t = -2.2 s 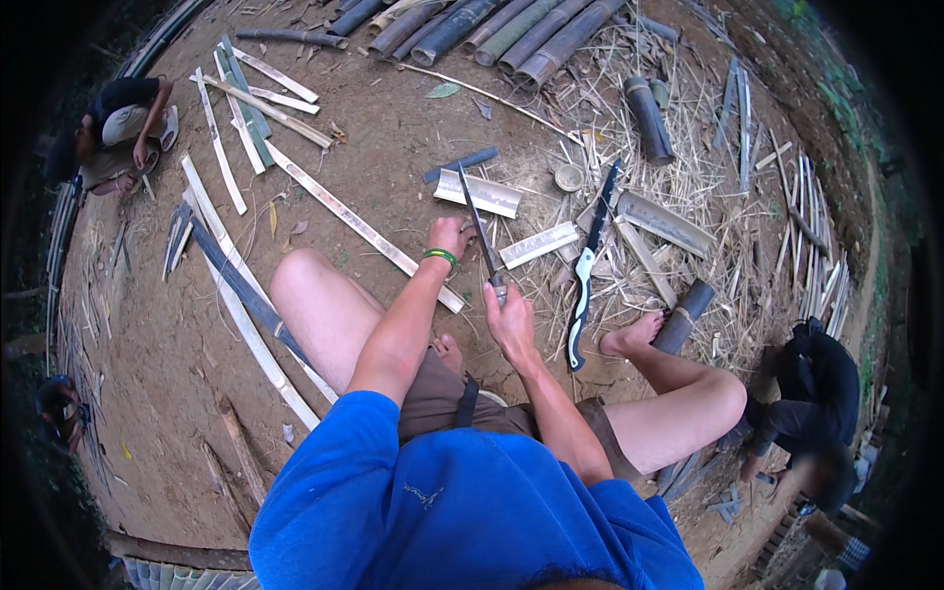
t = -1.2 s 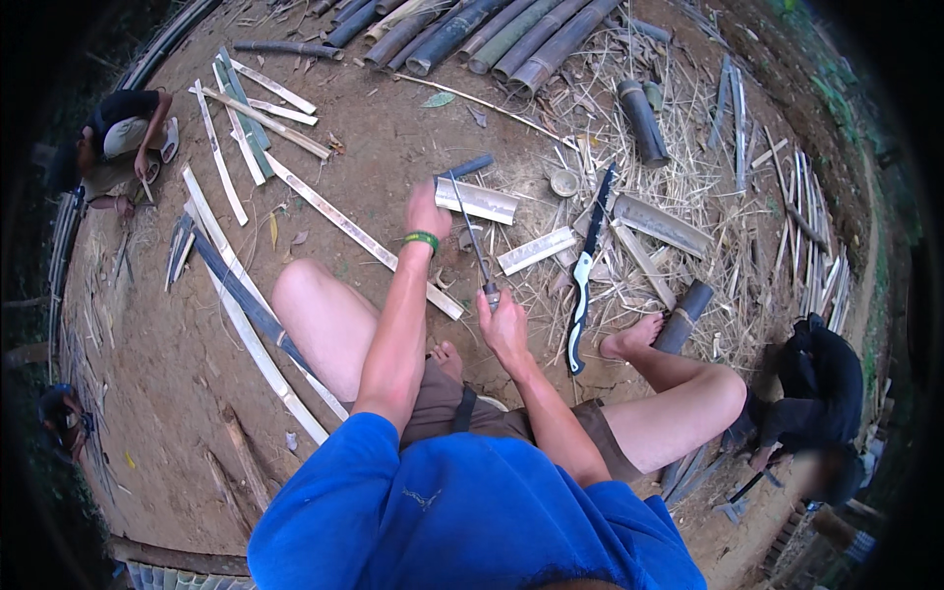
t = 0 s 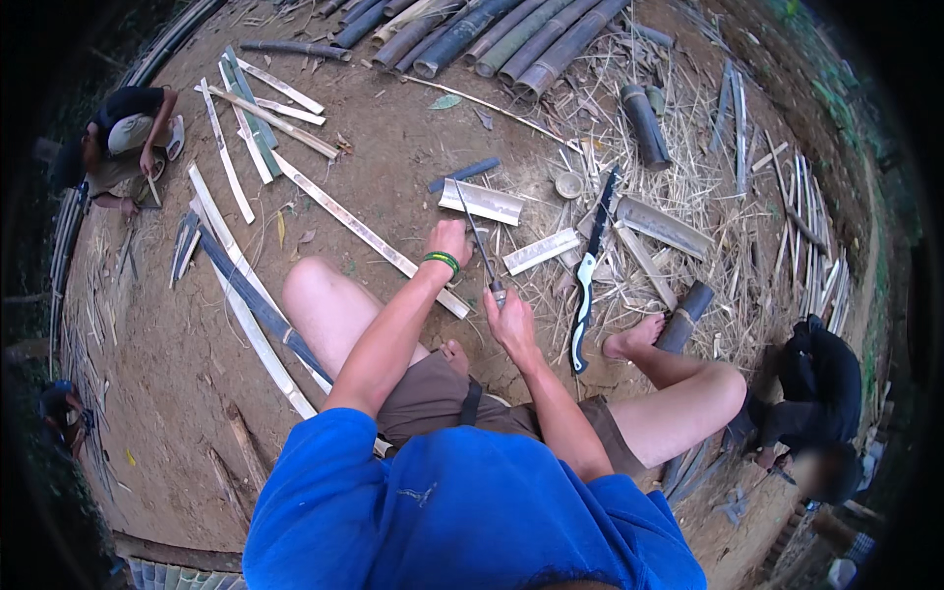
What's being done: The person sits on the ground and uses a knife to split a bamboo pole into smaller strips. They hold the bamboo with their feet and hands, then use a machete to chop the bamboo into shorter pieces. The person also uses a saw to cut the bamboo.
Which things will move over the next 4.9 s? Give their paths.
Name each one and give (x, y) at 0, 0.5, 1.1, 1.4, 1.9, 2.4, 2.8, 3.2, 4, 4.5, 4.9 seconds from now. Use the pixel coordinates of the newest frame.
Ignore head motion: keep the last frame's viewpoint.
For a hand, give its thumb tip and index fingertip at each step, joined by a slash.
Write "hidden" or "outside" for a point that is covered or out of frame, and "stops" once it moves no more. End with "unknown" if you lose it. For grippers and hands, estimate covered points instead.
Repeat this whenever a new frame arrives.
machete with wooden handle: (482, 254) (487, 252) (499, 283) (585, 238) (717, 251) (727, 240) (720, 235) (566, 272) (519, 277) (517, 266) (512, 276)
short dark curved bamboo piece: (475, 236) (463, 242) (476, 244) (550, 259) (548, 247) (548, 245) (538, 247) (462, 197) (483, 233) (484, 252) (487, 257)
short pale bamboo slat: (541, 251) (541, 251) (541, 251) (541, 251) (541, 251) (541, 251) (583, 232) (535, 231) stops
left hand: (460, 235)/(459, 234) (464, 231)/(457, 231) (457, 224)/(450, 222) (498, 204)/(489, 200) (561, 262)/(558, 255) (559, 247)/(557, 248) (554, 242)/(555, 237) (456, 191)/(449, 178) (485, 236)/(482, 226) (485, 246)/(484, 234) (489, 249)/(484, 235)
right hand: (486, 293)/(504, 299) (494, 281)/(504, 291) (493, 299)/(506, 313) (577, 259)/(584, 275) (708, 286)/(698, 301) (712, 284)/(703, 296) (706, 282)/(696, 294) (564, 293)/(579, 297) (518, 298)/(536, 309) (513, 296)/(524, 307) (506, 301)/(521, 310)

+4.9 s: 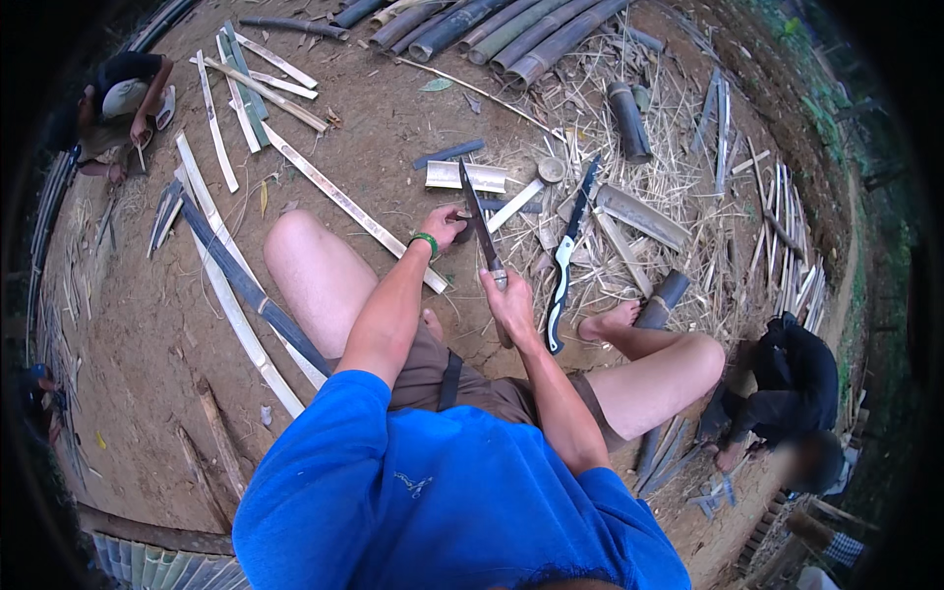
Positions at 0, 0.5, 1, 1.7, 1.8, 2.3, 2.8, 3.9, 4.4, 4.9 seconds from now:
machete with wooden handle: (487, 246) (473, 242) (475, 243) (472, 249) (472, 256) (469, 260) (475, 260) (478, 246) (481, 248) (471, 242)
left hand: (464, 223)/(459, 210) (454, 215)/(456, 211) (455, 220)/(457, 217) (443, 153)/(428, 135) (477, 125)/(459, 88) (517, 177)/(522, 138) (542, 179)/(557, 145) (450, 221)/(450, 215) (447, 222)/(446, 217) (450, 185)/(444, 165)
right hand: (481, 270)/(495, 281) (476, 272)/(489, 279) (476, 279)/(491, 281) (472, 288)/(489, 292) (471, 289)/(488, 294) (465, 291)/(481, 295) (466, 281)/(483, 286) (473, 277)/(481, 290) (474, 275)/(480, 288) (471, 283)/(487, 285)

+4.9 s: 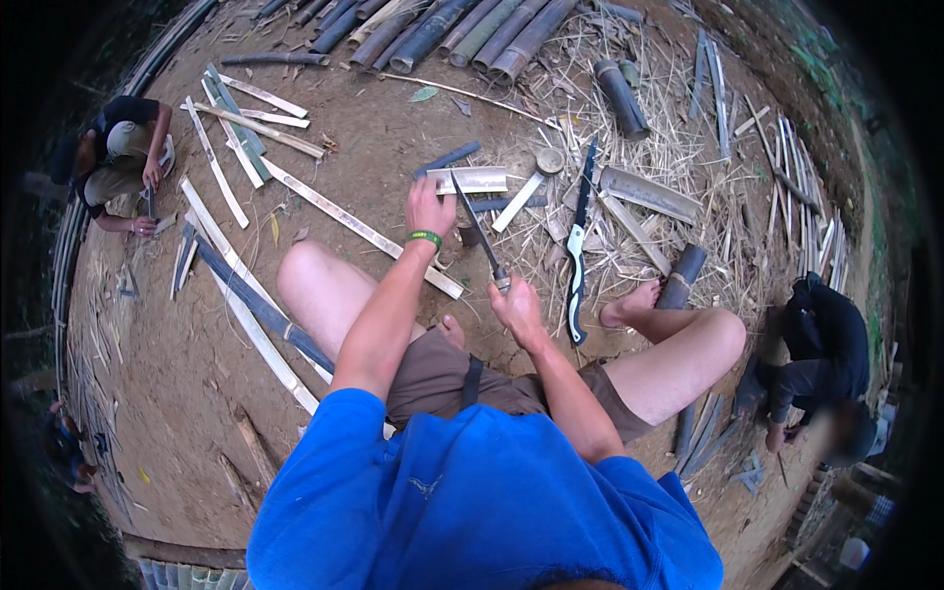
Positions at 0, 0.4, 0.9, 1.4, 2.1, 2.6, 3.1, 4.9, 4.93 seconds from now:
machete with wooden handle: (485, 246) (495, 268) (480, 245) (513, 250) (645, 166) (736, 182) (748, 188) (678, 154) (670, 154)
wide short half-round bamboo piece: (469, 180) (469, 180) (469, 180) (469, 180) (469, 180) (469, 180) (469, 180) (491, 185) (487, 183)
short dark curved bamboo piece: (469, 235) (467, 234) (465, 233) (481, 231) (523, 226) (528, 241) (534, 217) (484, 168) (484, 168)
short pale bamboo slat: (519, 201) (519, 201) (519, 201) (519, 201) (519, 201) (519, 201) (525, 200) (456, 170) (456, 170)
short bamboo slat with dark back: (503, 204) (503, 204) (503, 204) (503, 204) (503, 204) (503, 204) (503, 192) (446, 157) (446, 157)
left hand: (457, 193)/(449, 174) (540, 226)/(547, 190) (453, 211)/(456, 202) (475, 232)/(474, 223) (514, 238)/(509, 222) (506, 253)/(507, 242) (509, 225)/(512, 212) (475, 187)/(470, 176) (473, 188)/(466, 177)
right hand: (490, 286)/(507, 287) (490, 287)/(506, 288) (490, 285)/(506, 286) (508, 280)/(519, 294) (640, 208)/(644, 223) (726, 221)/(722, 241) (741, 231)/(733, 242) (669, 195)/(669, 213) (662, 193)/(663, 211)

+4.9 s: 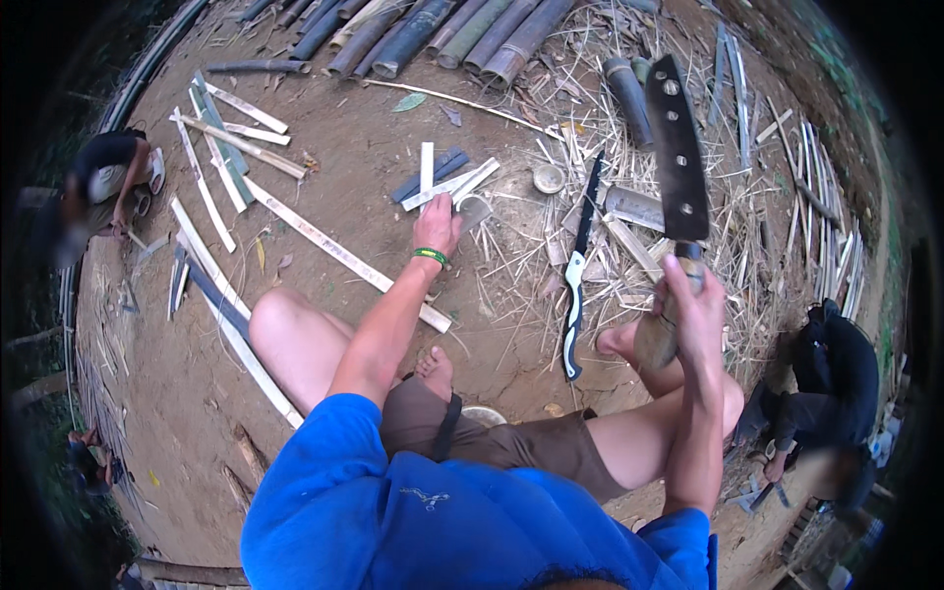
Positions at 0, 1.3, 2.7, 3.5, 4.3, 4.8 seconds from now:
machete with wooden handle: (683, 204) (471, 281) (484, 309) (470, 279) stops
thick dark bamboo tube with node ring: (693, 316) (693, 316) (693, 316) (693, 316) (565, 162) (317, 234)
wide short half-round bamboo piece: (472, 212) (461, 260) hidden (465, 259) stops
left hand: (457, 216)/(449, 205) (452, 258)/(442, 259) (515, 234)/(494, 180) (489, 321)/(494, 335) (489, 323)/(487, 335) (483, 317)/(482, 330)
right hand: (666, 256)/(667, 275) (471, 326)/(487, 329) (472, 337)/(487, 336) (647, 279)/(666, 285) (592, 221)/(624, 147) (467, 236)/(499, 123)

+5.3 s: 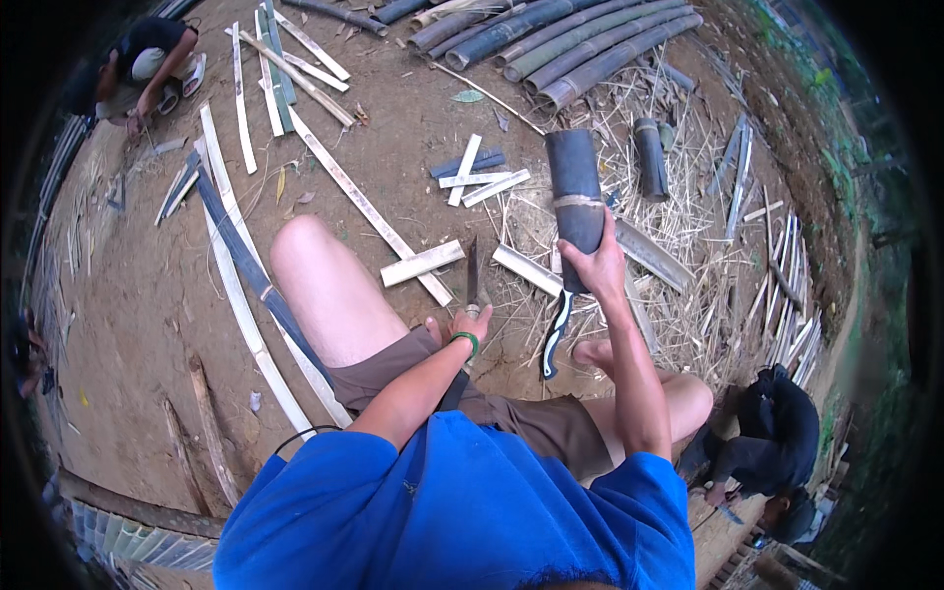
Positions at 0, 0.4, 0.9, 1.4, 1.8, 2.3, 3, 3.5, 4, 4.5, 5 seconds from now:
machete with wooden handle: (472, 283) (465, 288) (465, 285) (481, 261) (489, 260) (494, 256) (477, 251) stops
thick dark bamboo tube with node ring: (578, 204) (625, 262) (667, 327) stops
wide short half-round bamboo piece: (527, 270) (527, 270) (531, 267) (527, 223) (520, 233) (502, 232) (497, 230) (496, 234) stops
left hand: (492, 306)/(465, 315) (481, 308)/(462, 319) (482, 312)/(471, 321) (484, 317)/(475, 317) (488, 311)/(477, 307) (493, 309)/(480, 303) (483, 300)/(471, 298) (490, 303)/(477, 300) stops
right hand: (563, 244)/(609, 208) (596, 275)/(625, 288) (535, 278)/(531, 295) (519, 235)/(526, 232) (511, 242)/(519, 236) (498, 242)/(505, 236) (497, 239)/(501, 232) (498, 243)/(501, 233) stops

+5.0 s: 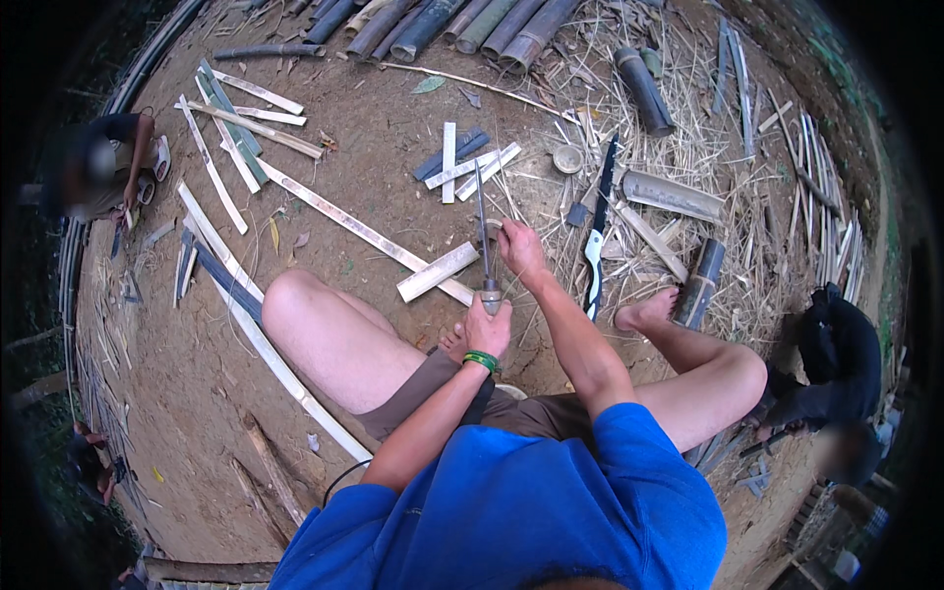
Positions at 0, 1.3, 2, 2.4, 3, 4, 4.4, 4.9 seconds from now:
machete with wooden handle: (487, 251) (492, 256) (487, 254) (483, 253) (499, 250) (491, 258) (492, 254) (480, 280)
thick dark bamboo tube with node ring: (701, 283) (701, 283) (712, 277) (708, 265) (641, 82) (677, 100) (549, 174) (526, 232)
right hand: (500, 232)/(503, 227) (540, 224)/(552, 199) (686, 299)/(674, 310) (683, 278)/(668, 291) (649, 158)/(682, 120) (557, 237)/(619, 155) (566, 252)/(603, 192) (552, 287)/(585, 230)

